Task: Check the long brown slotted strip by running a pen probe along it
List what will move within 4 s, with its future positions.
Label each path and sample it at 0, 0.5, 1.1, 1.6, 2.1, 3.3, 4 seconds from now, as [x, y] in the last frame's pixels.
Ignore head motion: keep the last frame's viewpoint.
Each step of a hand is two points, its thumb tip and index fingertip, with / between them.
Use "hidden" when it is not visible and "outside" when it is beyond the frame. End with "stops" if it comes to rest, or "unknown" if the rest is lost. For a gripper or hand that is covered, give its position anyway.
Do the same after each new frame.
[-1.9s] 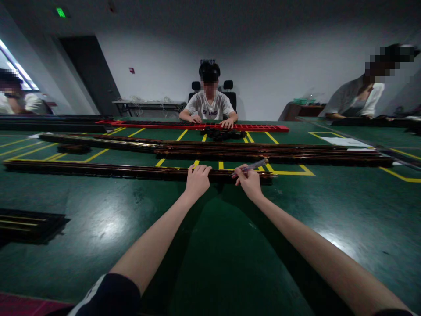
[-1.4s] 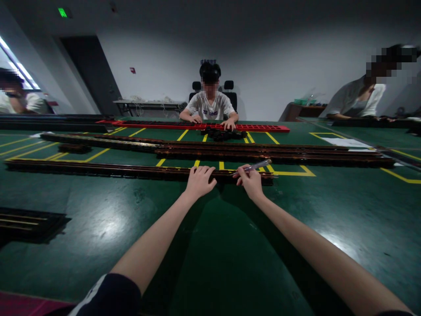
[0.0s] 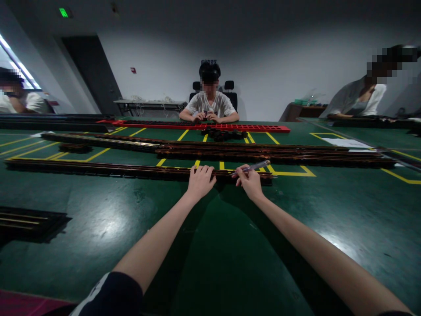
long brown slotted strip: [141, 172] [138, 171] [134, 172] stops
left hand: [216, 175]/[215, 170] [211, 175]/[216, 169] [209, 175]/[214, 168] [208, 175]/[214, 169] [206, 175]/[212, 169] [215, 176]/[214, 167] [217, 177]/[213, 169]

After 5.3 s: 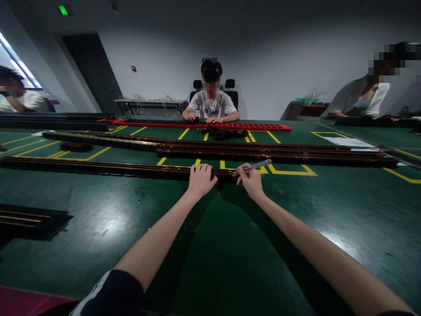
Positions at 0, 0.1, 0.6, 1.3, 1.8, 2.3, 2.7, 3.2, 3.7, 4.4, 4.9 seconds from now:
long brown slotted strip: [132, 170] [131, 170] [128, 170] [126, 170] [126, 169] [126, 169] [126, 169] [126, 169] [126, 169] [123, 170] [122, 170]
left hand: [216, 175]/[213, 169] [216, 175]/[214, 169] [212, 173]/[215, 168] [210, 173]/[214, 168] [210, 174]/[214, 169] [210, 174]/[215, 169] [210, 174]/[215, 169] [211, 174]/[215, 169] [210, 173]/[215, 168] [206, 174]/[213, 168] [212, 175]/[216, 168]
right hand: [236, 166]/[237, 172] [236, 166]/[237, 172] [236, 166]/[236, 172] [240, 164]/[240, 172] [239, 164]/[240, 172] [244, 163]/[244, 171] [243, 163]/[243, 171] [246, 163]/[245, 170] [244, 163]/[244, 170] [241, 164]/[241, 171] [239, 164]/[240, 171]

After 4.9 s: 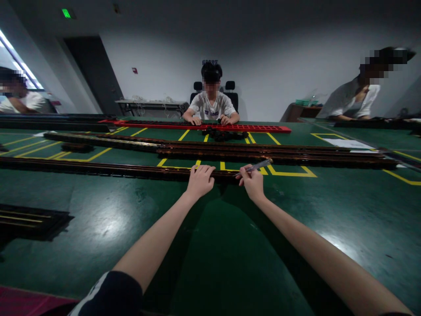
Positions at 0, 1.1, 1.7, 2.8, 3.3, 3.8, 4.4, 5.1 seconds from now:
long brown slotted strip: [123, 170] [121, 170] [121, 170] [118, 170] [118, 170] [116, 170] stops
pen probe: [256, 167] [253, 168] [257, 167] [255, 167] [256, 167] [258, 167] [238, 185] [236, 184]
right hand: [239, 165]/[240, 172] [235, 167]/[237, 173] [239, 165]/[240, 172] [238, 166]/[239, 173] [240, 165]/[240, 172] [241, 165]/[241, 172] [228, 178]/[228, 175] [231, 179]/[230, 176]

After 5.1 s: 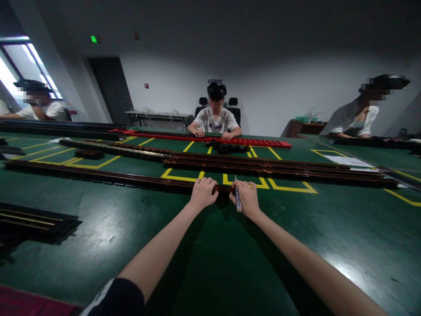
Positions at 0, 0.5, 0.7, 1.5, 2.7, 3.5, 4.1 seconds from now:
long brown slotted strip: [125, 180] [131, 178] [132, 179] [145, 180] [160, 182] [167, 184] [175, 185]
left hand: [216, 189]/[218, 187] [214, 187]/[216, 181] [213, 187]/[217, 182] [210, 186]/[215, 182] stops
right hand: [233, 192]/[232, 189] [241, 195]/[235, 189] [234, 192]/[233, 190] [242, 194]/[235, 186] [236, 192]/[231, 188] [237, 195]/[231, 187] [232, 192]/[232, 187]

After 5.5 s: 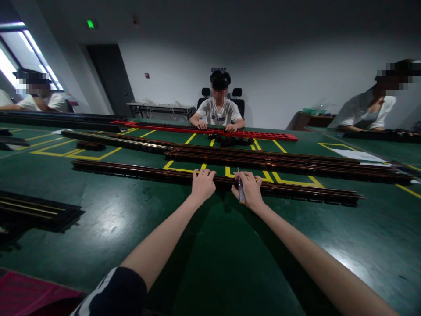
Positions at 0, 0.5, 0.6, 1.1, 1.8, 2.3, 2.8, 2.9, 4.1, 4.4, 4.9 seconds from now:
long brown slotted strip: [201, 179] [210, 181] [212, 181] [215, 181] [228, 183] [243, 185] [253, 187] [255, 187] [267, 189] [276, 190] [279, 190]

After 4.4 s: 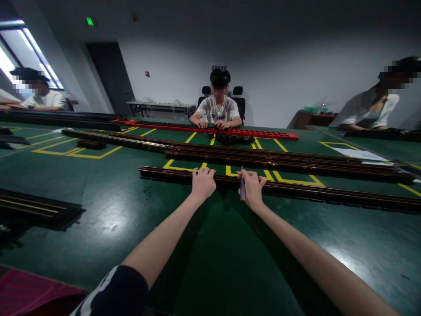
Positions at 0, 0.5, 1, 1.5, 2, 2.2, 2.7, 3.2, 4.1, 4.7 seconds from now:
long brown slotted strip: [278, 189] [280, 189] [289, 190] [292, 190] [295, 191] [295, 191] [298, 191] [290, 190] [272, 187] [266, 186]
pen probe: [243, 186] [241, 186] [243, 187] [241, 188] [241, 187] [240, 187] [245, 187] [246, 186] [220, 160] [203, 159]
left hand: [212, 177]/[216, 173] [212, 177]/[216, 173] [212, 177]/[215, 174] [213, 177]/[217, 174] [213, 177]/[217, 174] [213, 177]/[217, 174] [213, 177]/[217, 175] [186, 163]/[190, 164] [177, 167]/[181, 175] [176, 167]/[180, 174]
right hand: [244, 188]/[237, 178] [237, 184]/[235, 179] [240, 185]/[237, 180] [242, 185]/[236, 180] [236, 184]/[235, 179] [239, 185]/[235, 180] [245, 188]/[238, 179] [243, 184]/[238, 177] [202, 158]/[203, 168] [188, 164]/[189, 168]

